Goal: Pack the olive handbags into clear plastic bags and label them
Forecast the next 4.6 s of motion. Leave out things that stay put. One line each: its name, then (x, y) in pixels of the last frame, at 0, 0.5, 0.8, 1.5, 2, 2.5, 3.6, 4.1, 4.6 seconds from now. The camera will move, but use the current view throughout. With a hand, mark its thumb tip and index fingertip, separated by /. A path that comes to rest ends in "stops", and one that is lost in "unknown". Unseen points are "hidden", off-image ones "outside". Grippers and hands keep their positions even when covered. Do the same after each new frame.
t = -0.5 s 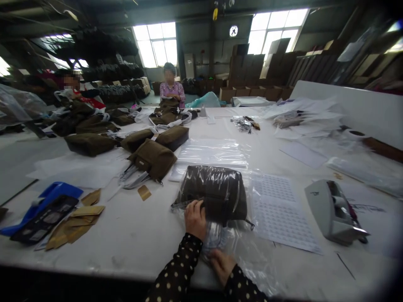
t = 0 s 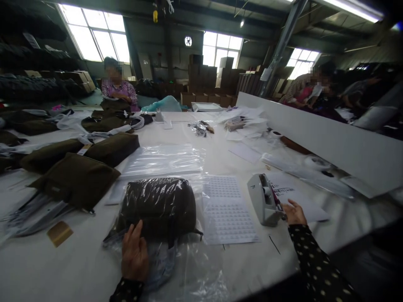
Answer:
olive handbag with wrapped handles: (157, 210) (161, 209) (156, 213) (151, 216) (156, 214) (155, 225) (154, 234) (157, 233) (155, 230)
clear plastic bag: (162, 231) (165, 228) (161, 235) (155, 237) (168, 242) (157, 243) (150, 245) stops
left hand: (144, 237)/(142, 221) (146, 236)/(140, 220) (147, 237)/(137, 224) (147, 241)/(143, 226) outside/(153, 277) outside (149, 285)/(140, 260) (147, 277)/(139, 257) (147, 276)/(138, 257)

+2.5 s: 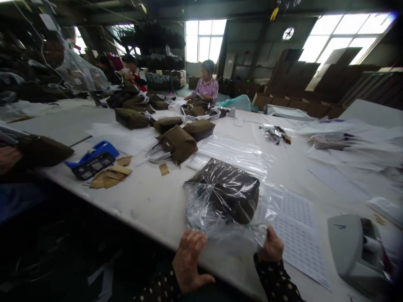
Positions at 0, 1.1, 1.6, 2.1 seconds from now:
olive handbag with wrapped handles: (225, 193) (220, 199) (219, 201) (218, 197)
clear plastic bag: (225, 206) (220, 204) stops
left hand: (210, 268)/(203, 236) (211, 228)/(210, 209) (209, 223)/(210, 206) (209, 222)/(210, 206)

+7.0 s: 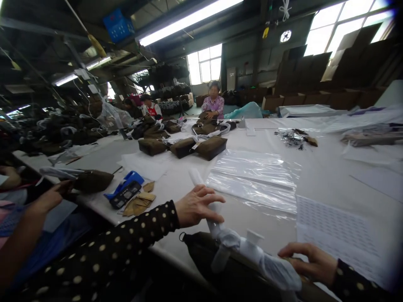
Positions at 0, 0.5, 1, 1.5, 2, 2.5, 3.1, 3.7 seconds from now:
olive handbag with wrapped handles: (242, 273) (238, 276) (249, 246) (246, 237) (250, 237) (247, 231) (248, 221) (248, 221)
left hand: (210, 215)/(225, 225) (218, 237)/(220, 231) (222, 249)/(223, 228) (238, 239)/(248, 227) (236, 230)/(236, 213) (220, 211)/(223, 200) (236, 179)/(233, 180) (225, 182)/(228, 185)

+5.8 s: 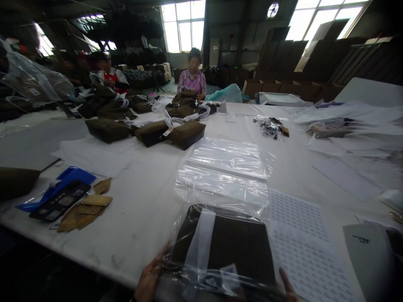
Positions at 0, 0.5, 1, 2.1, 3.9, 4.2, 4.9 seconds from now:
olive handbag with wrapped handles: (224, 252) (231, 269) outside (227, 259) (209, 249) (209, 251) (219, 252)
clear plastic bag: (224, 235) (233, 251) outside (236, 230) hidden (217, 299) (222, 229)

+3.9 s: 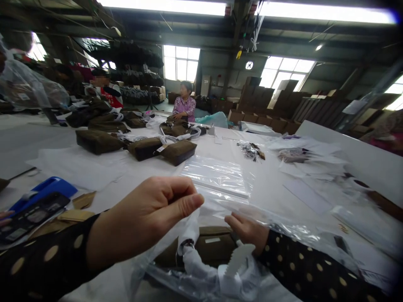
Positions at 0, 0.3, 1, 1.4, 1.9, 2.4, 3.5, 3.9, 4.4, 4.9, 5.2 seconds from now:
olive handbag with wrapped handles: (201, 256) (201, 259) (209, 240) (204, 243) (213, 245) (204, 243) (203, 237) (204, 240) (205, 238) (208, 225) (211, 186)
clear plastic bag: (217, 247) (218, 242) (214, 221) (203, 228) (206, 229) (203, 226) (207, 218) (206, 223) (205, 219) (209, 205) (210, 179)
left hand: (205, 198)/(191, 215) (200, 195)/(188, 209) (134, 181)/(131, 185) (135, 187)/(137, 191) (121, 181)/(123, 183) (118, 176)/(113, 179) (121, 173)/(132, 173) (132, 174)/(148, 170) (135, 164)/(132, 164) (148, 147)/(143, 150) (136, 152)/(136, 145)
right hand: (229, 224)/(224, 222) (237, 233)/(229, 224) (311, 208)/(312, 210) (213, 209)/(213, 194) (218, 217)/(220, 213) (240, 181)/(257, 188) unknown

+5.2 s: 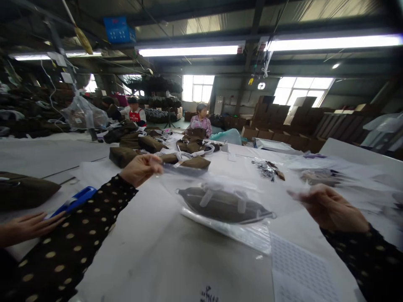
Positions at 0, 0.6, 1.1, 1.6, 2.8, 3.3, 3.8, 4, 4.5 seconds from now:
olive handbag with wrapped handles: (225, 206) (215, 234) stops
clear plastic bag: (225, 200) (214, 277) (213, 269) (213, 253) stops
small white label sticker: hidden hidden hidden hidden outside outside (339, 290) (273, 245) (194, 209)
left hand: (161, 170)/(161, 164) outside (207, 276)/(209, 245) outside/(270, 293) outside outside outside (237, 275)/(243, 267) (208, 237)/(203, 219)
right hand: (310, 193)/(308, 195) outside outside/(213, 301) outside outside outside (346, 292)/(337, 293) (275, 244)/(272, 249) (193, 207)/(195, 211)

